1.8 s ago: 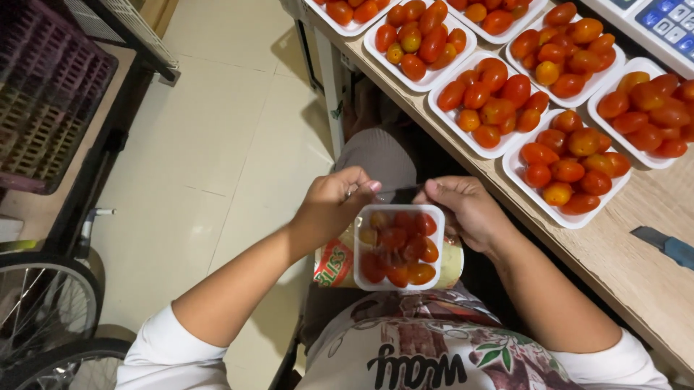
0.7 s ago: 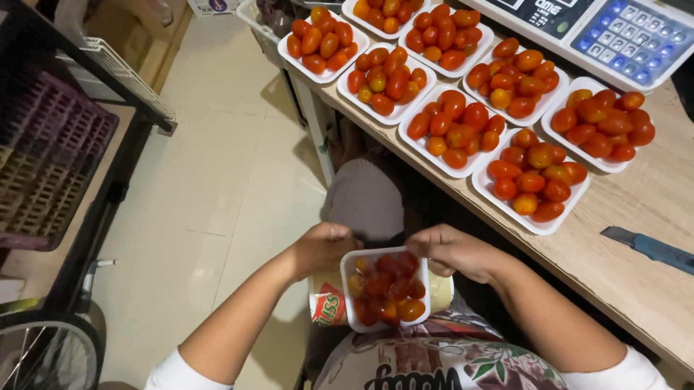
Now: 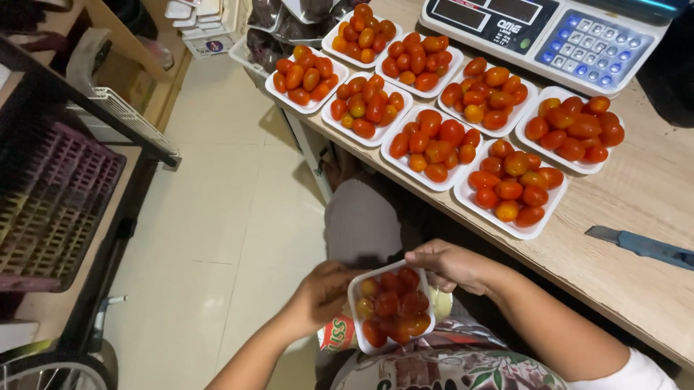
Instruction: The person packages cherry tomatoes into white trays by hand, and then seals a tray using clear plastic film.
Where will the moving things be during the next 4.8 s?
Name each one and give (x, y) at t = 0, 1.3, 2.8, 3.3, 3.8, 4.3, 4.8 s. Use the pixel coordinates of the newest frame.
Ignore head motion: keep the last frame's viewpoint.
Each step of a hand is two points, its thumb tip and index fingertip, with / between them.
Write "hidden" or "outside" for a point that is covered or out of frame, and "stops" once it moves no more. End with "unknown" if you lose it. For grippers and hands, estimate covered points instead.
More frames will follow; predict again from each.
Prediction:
white tray of cherry tomatoes: (391, 308) (361, 305) hidden (408, 254) (422, 271) (419, 299) (418, 307)
roll of plastic film: (347, 327) (347, 327) hidden hidden (399, 218) (407, 231) (401, 229)
left hand: (352, 295)/(369, 274) (329, 272)/(346, 261) unknown
right hand: (406, 259)/(422, 272) (371, 253)/(384, 270) unknown

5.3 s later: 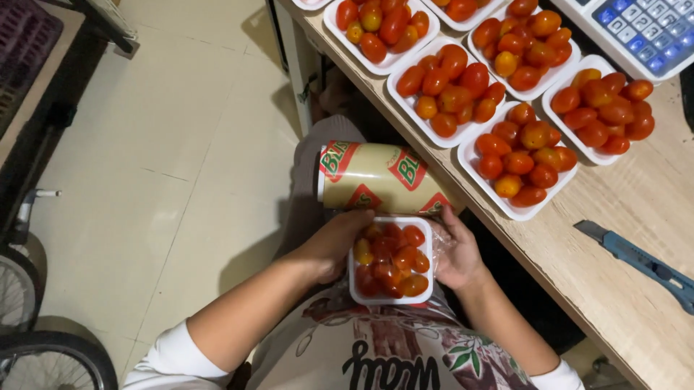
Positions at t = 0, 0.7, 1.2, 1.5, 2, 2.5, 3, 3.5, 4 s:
blue utility knife: (642, 261) (642, 261) (642, 261) (642, 261) (642, 261) (626, 264) (440, 210) (465, 239) (487, 265)
left hand: (380, 210)/(384, 224) (368, 212)/(373, 220) (383, 188)/(407, 212) (385, 201)/(396, 221) (376, 214)/(370, 229) (376, 212)/(390, 213) (378, 211)/(385, 215) (385, 208)/(384, 226) (374, 210)/(376, 222)
right hand: (444, 207)/(405, 217) (426, 218)/(403, 225) (426, 216)/(406, 227) (433, 218)/(413, 235) (656, 283)/(684, 239) (638, 276)/(635, 264) (485, 207)/(463, 200) (421, 219)/(425, 222) (530, 289)/(517, 271)

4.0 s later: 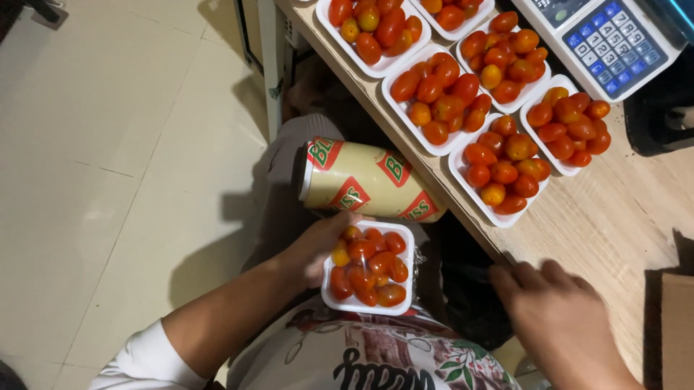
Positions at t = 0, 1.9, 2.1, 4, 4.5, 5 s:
white tray of cherry tomatoes: (369, 268) (397, 271) (334, 230) (533, 98) (582, 134) (562, 162)
blue utility knife: (475, 273) hidden (447, 266) outside stops
left hand: (361, 217)/(362, 229) (378, 223)/(408, 246) (318, 188)/(346, 205) outside (566, 3)/(582, 20) (605, 77)/(599, 108)

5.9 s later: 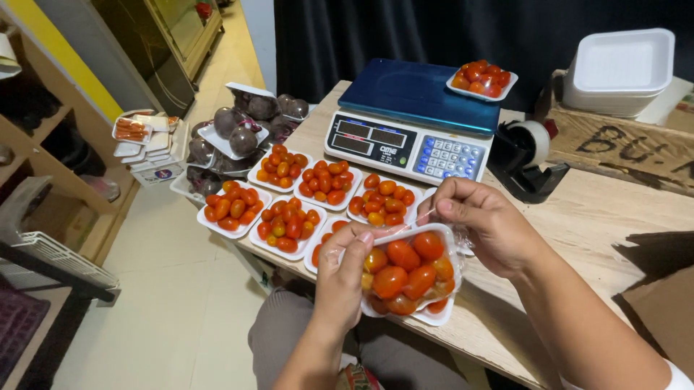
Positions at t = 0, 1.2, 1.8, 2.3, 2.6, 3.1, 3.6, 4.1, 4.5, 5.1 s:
white tray of cherry tomatoes: (407, 271) (383, 240) (382, 240) (389, 241) (385, 241) (388, 245) (400, 253) (380, 244) (360, 236) (358, 234)
left hand: (368, 235)/(385, 239) (316, 200)/(378, 197) (315, 200)/(374, 199) (324, 201)/(384, 195) (320, 201)/(382, 195) (329, 202)/(389, 205) (352, 205)/(412, 214) (318, 200)/(374, 203) (292, 199)/(349, 192) (287, 203)/(348, 191)
right hand: (437, 206)/(441, 214) (450, 184)/(442, 183) (436, 197)/(434, 201) (446, 181)/(443, 185) (456, 171)/(431, 205) (438, 192)/(430, 194) (447, 183)/(438, 189) (448, 182)/(428, 173) (420, 236)/(415, 226) (453, 183)/(441, 201)

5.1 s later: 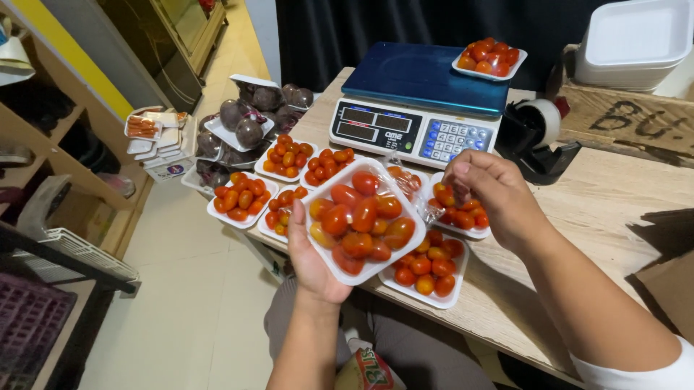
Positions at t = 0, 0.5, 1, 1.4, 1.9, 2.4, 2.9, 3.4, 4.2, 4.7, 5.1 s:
white tray of cherry tomatoes: (361, 220) (395, 231) (404, 233) (407, 239) (414, 240) (423, 237) (393, 232) (385, 237) (350, 204) (369, 212) (370, 211)
left hand: (289, 191)/(350, 177) (331, 188)/(385, 198) (342, 192)/(407, 187) (336, 199)/(403, 190) (346, 202)/(401, 194) (349, 203)/(400, 195) (332, 200)/(373, 190) (327, 197)/(370, 187) (278, 207)/(331, 174) (307, 207)/(354, 178) (309, 205)/(351, 177)
right hand: (456, 166)/(445, 184) (438, 177)/(435, 189) (461, 160)/(455, 170) (444, 167)/(440, 177) (423, 182)/(413, 186) (412, 191)/(394, 194) (437, 172)/(391, 184) (420, 193)/(401, 195) (403, 228)/(396, 195) (424, 206)/(422, 196) (431, 205)/(428, 205)

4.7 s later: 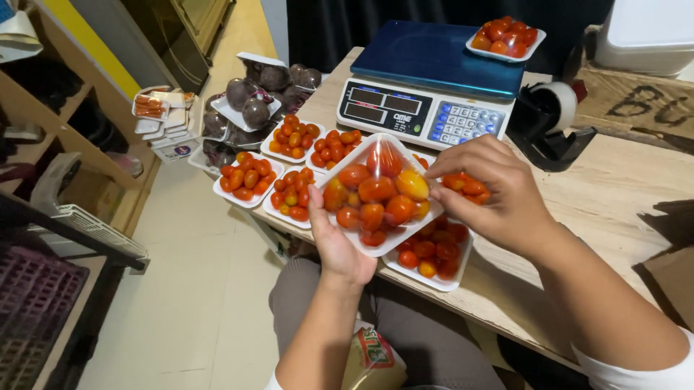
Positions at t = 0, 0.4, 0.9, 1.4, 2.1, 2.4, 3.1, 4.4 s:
left hand: (313, 188)/(361, 160) (314, 185)/(358, 159) (306, 175)/(359, 160) (309, 177)/(360, 161) (310, 175)/(362, 160) (304, 175)/(357, 161) (298, 178)/(347, 160) (314, 174)/(368, 163)
right hand: (432, 189)/(430, 179) (439, 189)/(435, 188) (432, 191)/(434, 186) (443, 181)/(442, 182) (446, 182)/(444, 185) (474, 157)/(474, 152) (479, 150)/(491, 137) (455, 176)/(450, 179)

